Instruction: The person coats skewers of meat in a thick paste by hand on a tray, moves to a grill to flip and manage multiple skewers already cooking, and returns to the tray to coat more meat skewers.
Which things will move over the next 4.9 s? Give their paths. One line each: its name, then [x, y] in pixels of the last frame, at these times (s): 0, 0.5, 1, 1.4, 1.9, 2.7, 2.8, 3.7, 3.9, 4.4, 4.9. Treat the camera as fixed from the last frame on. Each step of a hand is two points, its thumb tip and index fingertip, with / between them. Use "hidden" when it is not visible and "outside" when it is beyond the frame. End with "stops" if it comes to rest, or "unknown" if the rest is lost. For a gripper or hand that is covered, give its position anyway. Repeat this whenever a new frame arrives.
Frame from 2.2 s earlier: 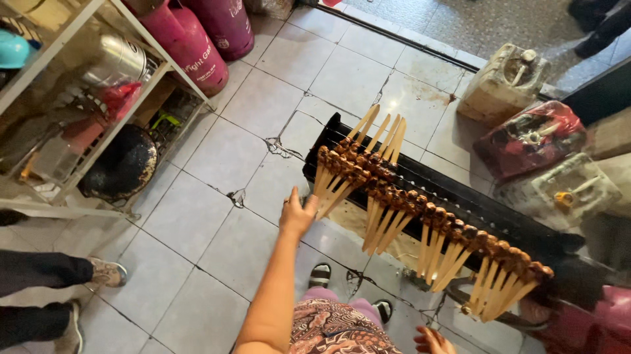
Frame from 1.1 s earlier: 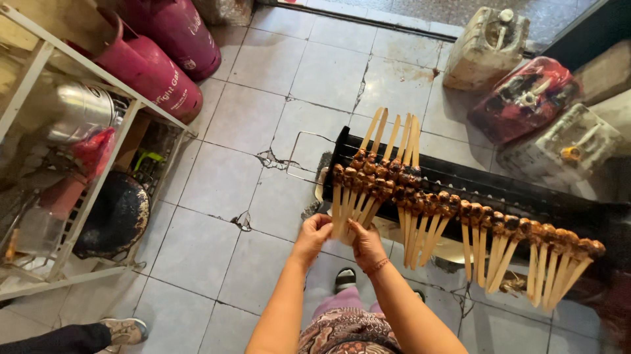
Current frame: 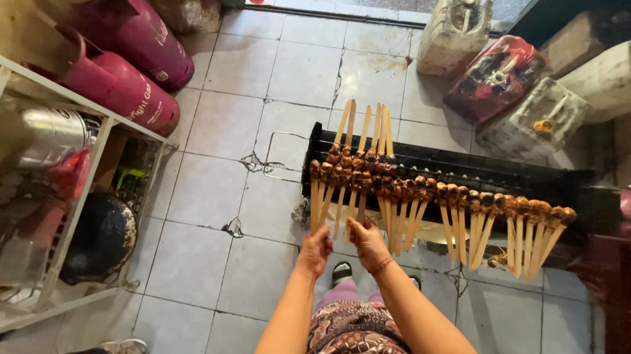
left hand: [331, 229]/[327, 234] [329, 229]/[323, 230] [340, 237]/[337, 245] [361, 270]/[366, 275] [402, 244]/[394, 240] [389, 236]/[384, 239] [387, 235]/[382, 236] [375, 238]/[374, 241] [377, 238]/[371, 237] [404, 247]/[394, 245] [398, 260]/[390, 261]
right hand: [349, 222]/[350, 224] [344, 227]/[346, 226] [363, 223]/[355, 223] [393, 267]/[378, 263] [414, 239]/[415, 237] [401, 237]/[403, 235] [397, 237]/[401, 234] [384, 236]/[385, 231] [384, 234]/[387, 228] [408, 237]/[409, 234] [425, 248]/[407, 245]

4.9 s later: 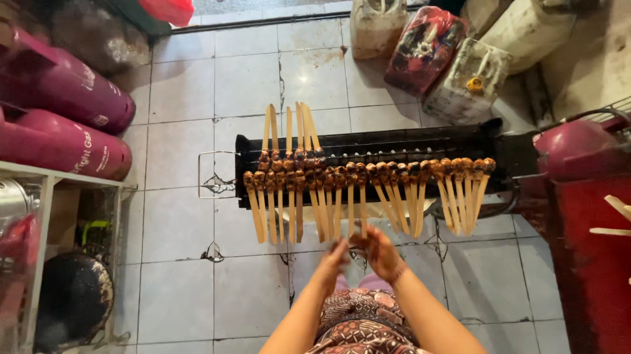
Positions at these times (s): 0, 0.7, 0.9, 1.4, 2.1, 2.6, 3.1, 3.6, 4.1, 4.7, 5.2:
left hand: [349, 247]/[347, 249] [410, 225]/[400, 223] [402, 225]/[396, 229] [401, 225]/[394, 227] [388, 225]/[384, 227] [382, 226]/[377, 230] [398, 258]/[391, 256] [466, 228]/[456, 230] [472, 231]/[461, 229] [457, 227]/[447, 227] [463, 225]/[457, 225]
right hand: [370, 230]/[356, 231] [410, 227]/[410, 229] [412, 223]/[409, 225] [402, 219]/[401, 219] [393, 223]/[395, 219] [388, 224]/[390, 217] [439, 256]/[422, 254] [465, 219]/[468, 218] [471, 215]/[472, 215] [465, 215]/[462, 212] [456, 220]/[455, 212]

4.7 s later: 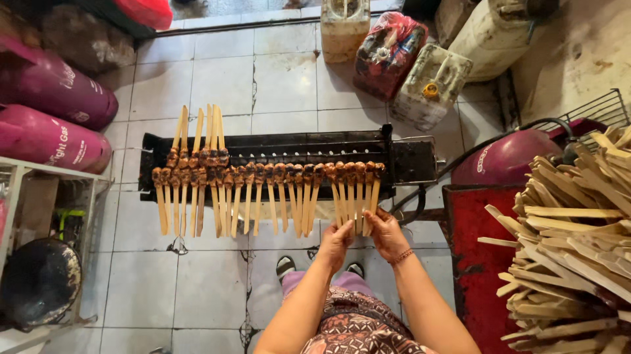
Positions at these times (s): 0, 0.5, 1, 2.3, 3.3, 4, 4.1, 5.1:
left hand: [357, 228]/[352, 228] [357, 225]/[353, 226] [347, 224]/[344, 222] [355, 227]/[352, 228] [342, 258]/[352, 249] outside outside outside
right hand: [369, 217]/[369, 213] [359, 221]/[362, 213] [359, 219]/[362, 216] [366, 220]/[368, 217] outside outside outside outside

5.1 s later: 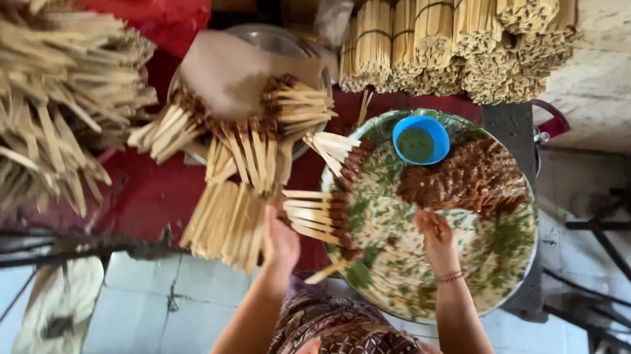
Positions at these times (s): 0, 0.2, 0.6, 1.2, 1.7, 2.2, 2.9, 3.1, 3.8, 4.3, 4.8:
single flat bamboo skewer: hidden hidden hidden hidden hidden [241, 217] [423, 267] [434, 260] [436, 254] [442, 260] [383, 262]
lump of brown meat paste: hidden hidden hidden hidden hidden [460, 174] [447, 239] [455, 239] [462, 237] [467, 243] [405, 254]
left hand: [267, 215]/[279, 205] [248, 259]/[248, 248] [241, 320]/[241, 311] [253, 252]/[253, 246] [262, 241]/[256, 238] [241, 242]/[232, 239] [428, 295]/[430, 283] [428, 280]/[435, 280] [441, 279]/[438, 276] [436, 278]/[441, 282] [378, 286]/[377, 275]
right hand: [423, 229]/[424, 216] [423, 182]/[419, 181] [410, 145]/[413, 143] [428, 226]/[425, 213] [473, 211]/[457, 210] [460, 184]/[454, 183] [444, 239]/[437, 230] [468, 230]/[447, 226] [477, 219]/[454, 226] [476, 217]/[463, 234] [474, 206]/[466, 210]

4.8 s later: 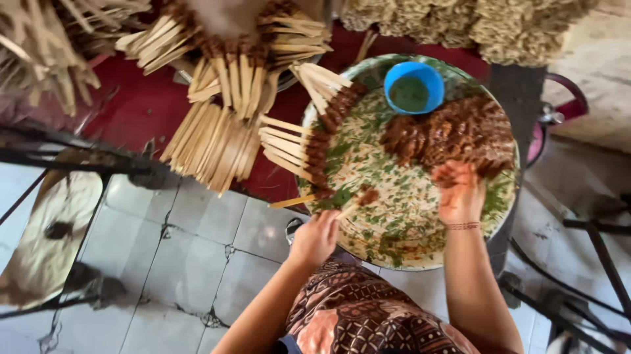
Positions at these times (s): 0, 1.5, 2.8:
single flat bamboo skewer: [351, 207] [313, 197] hidden
lump of brown meat paste: [369, 197] [328, 193] hidden
bunch of raw paste-coated skewers: [295, 148] [303, 154] [118, 201]
left hand: [341, 227]/[342, 217] [286, 137]/[280, 132] [44, 216]/[48, 211]
right hand: [455, 167]/[447, 170] [466, 191]/[455, 192] [134, 151]/[132, 126]

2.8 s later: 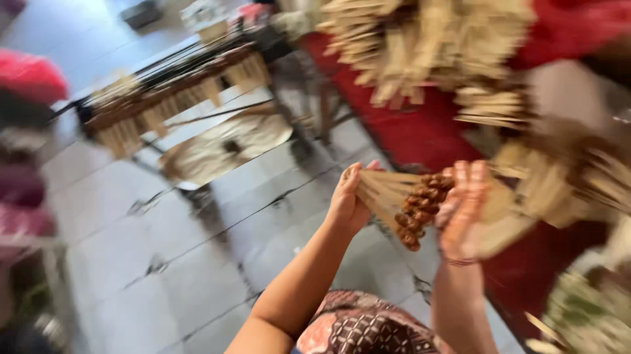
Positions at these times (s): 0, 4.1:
bunch of raw paste-coated skewers: [402, 202] [258, 50]
left hand: [359, 173]/[362, 171] [237, 34]/[238, 39]

